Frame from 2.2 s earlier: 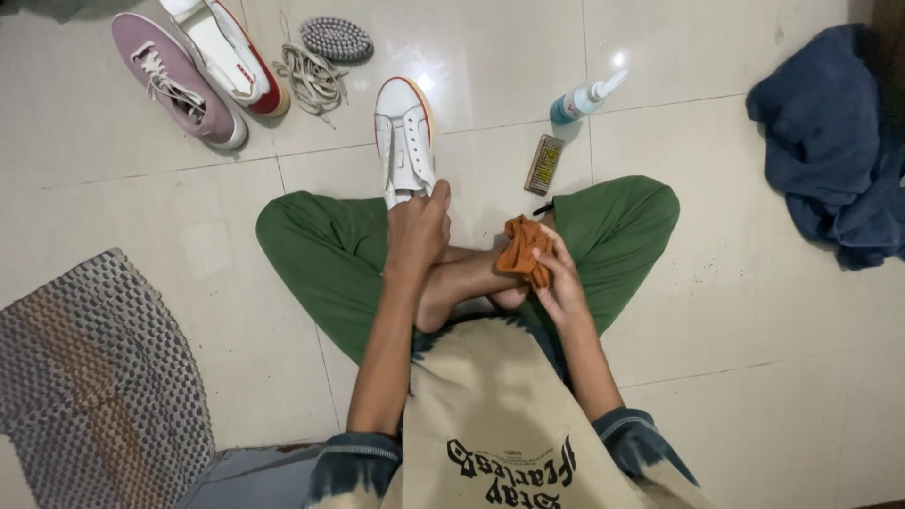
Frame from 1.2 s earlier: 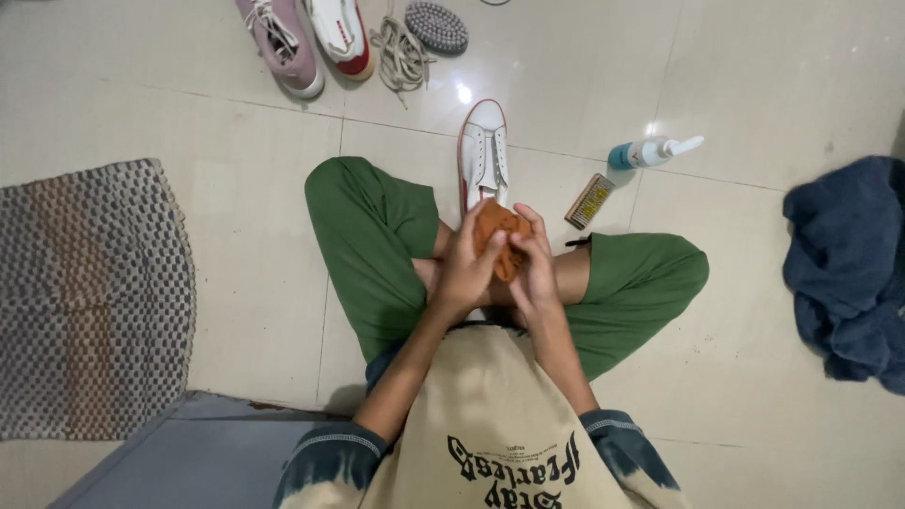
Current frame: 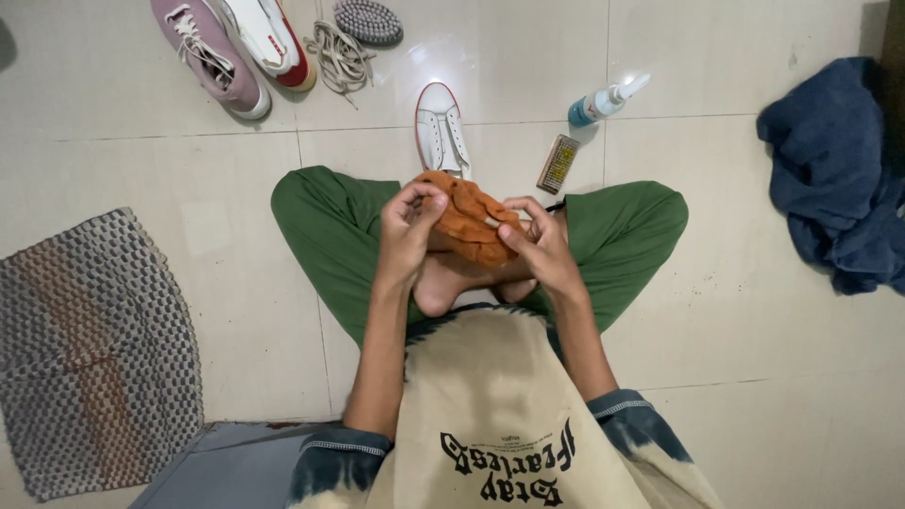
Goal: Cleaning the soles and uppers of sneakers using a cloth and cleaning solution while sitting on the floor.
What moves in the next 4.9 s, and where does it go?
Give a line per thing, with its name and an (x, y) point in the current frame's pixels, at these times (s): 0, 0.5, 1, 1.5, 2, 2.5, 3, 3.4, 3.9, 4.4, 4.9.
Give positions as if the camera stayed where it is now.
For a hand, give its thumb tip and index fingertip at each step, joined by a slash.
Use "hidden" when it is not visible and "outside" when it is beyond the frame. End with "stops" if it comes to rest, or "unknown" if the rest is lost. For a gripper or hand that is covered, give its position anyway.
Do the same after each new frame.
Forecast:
orange cloth: (468, 219) (451, 204) (494, 189) (545, 174) (538, 151) (486, 172) (480, 178) (499, 180) (490, 203) (497, 200) (521, 252)
left hand: (448, 196)/(446, 193) (434, 212)/(420, 194) (410, 212)/(430, 192) (343, 173)/(344, 176) (315, 133)/(315, 156) (356, 157)/(355, 169) (483, 207)/(479, 185) (489, 224)/(503, 190) (473, 236)/(477, 233) (447, 239)/(442, 234) (435, 299)/(419, 297)
right hand: (503, 229)/(505, 207) (505, 207)/(490, 205) (595, 180)/(582, 187) (735, 134)/(714, 140) (763, 97)/(739, 109) (610, 142)/(607, 151) (494, 211)/(492, 196) (511, 212)/(517, 201) (519, 237)/(527, 226) (578, 196)/(584, 195) (613, 245)/(621, 235)

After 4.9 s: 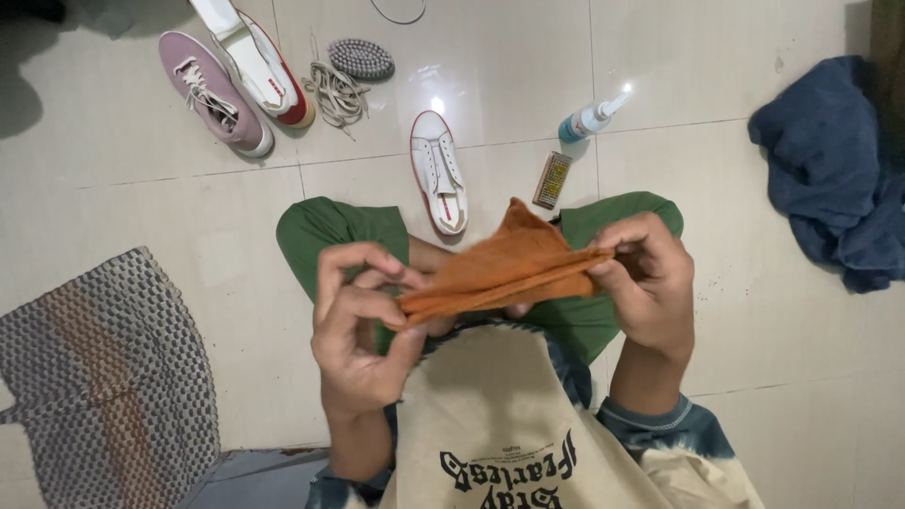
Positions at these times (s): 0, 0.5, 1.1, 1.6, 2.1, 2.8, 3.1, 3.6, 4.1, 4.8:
orange cloth: (505, 269) (531, 250) (461, 257) (476, 247) (492, 220) (491, 229) (492, 216) (490, 205) stops
left hand: (420, 320)/(405, 319) (457, 239)/(473, 220) (399, 231)/(408, 201) (462, 258)/(410, 200) (457, 259)/(408, 191) (426, 238)/(415, 203) (431, 238)/(416, 209) (423, 228)/(408, 211) (402, 179)/(396, 172) (431, 194)/(410, 194)
right hand: (598, 257)/(606, 247) (611, 210)/(596, 209) (500, 270)/(484, 256) (509, 241)/(499, 227) (532, 223)/(531, 201) (512, 234)/(530, 194) (524, 233)/(582, 185) (546, 195)/(558, 186) (565, 157)/(574, 147) (513, 190)/(526, 177)

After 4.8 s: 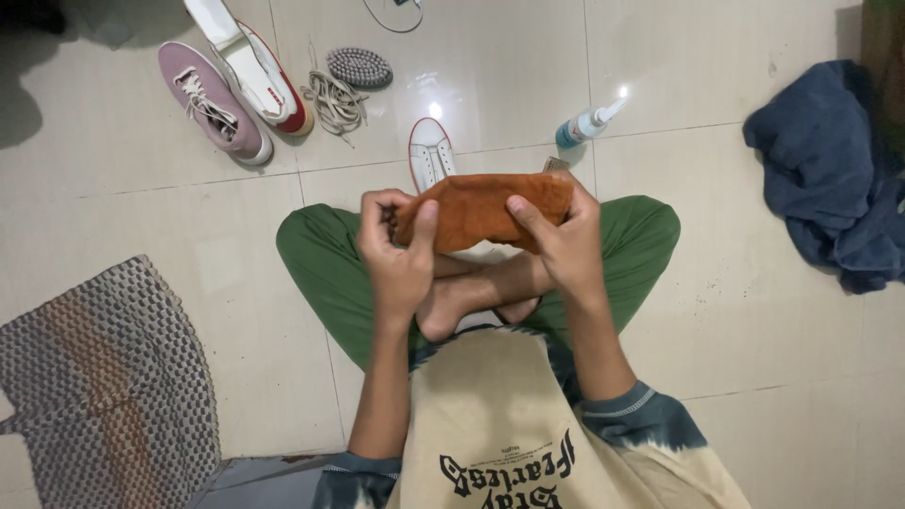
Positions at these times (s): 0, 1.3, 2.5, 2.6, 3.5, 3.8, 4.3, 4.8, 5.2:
orange cloth: (484, 209) (489, 326) (497, 305) (498, 304) (473, 248) (481, 244) (483, 248) (485, 255) (487, 255)
left hand: (429, 203)/(408, 203) (474, 297)/(485, 295) (505, 303)/(473, 298) (494, 302)/(469, 307) (401, 257)/(402, 253) (405, 251)/(389, 239) (422, 269)/(411, 231) (410, 254)/(415, 238) (436, 253)/(421, 222)
right hand: (510, 197)/(523, 185) (533, 314)/(513, 311) (478, 279)/(503, 247) (479, 301)/(481, 245) (510, 244)/(520, 211) (531, 243)/(558, 208) (517, 269)/(527, 213) (530, 248)/(542, 236) (535, 228)/(535, 219)

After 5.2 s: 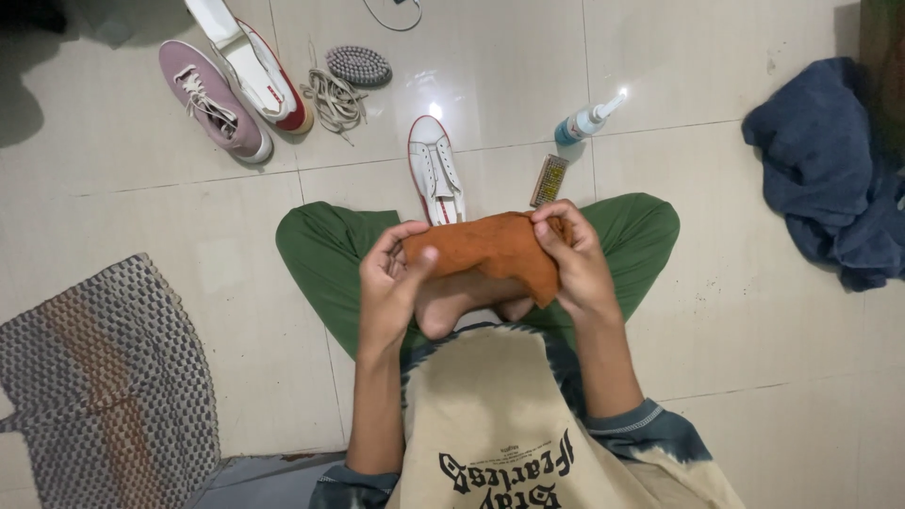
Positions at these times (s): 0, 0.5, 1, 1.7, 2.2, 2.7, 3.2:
orange cloth: (485, 250) (478, 246) (472, 253) (488, 279) (461, 277) (464, 291) (474, 303)
left hand: (434, 248)/(419, 218) (430, 250)/(431, 238) (392, 216)/(409, 254) (434, 252)/(419, 246) (399, 232)/(399, 223) (396, 229)/(408, 248) (425, 232)/(427, 272)
right hand: (533, 224)/(533, 215) (519, 252)/(515, 230) (513, 245)/(520, 259) (512, 257)/(490, 264) (485, 286)/(465, 273) (487, 319)/(465, 288) (480, 325)/(457, 290)

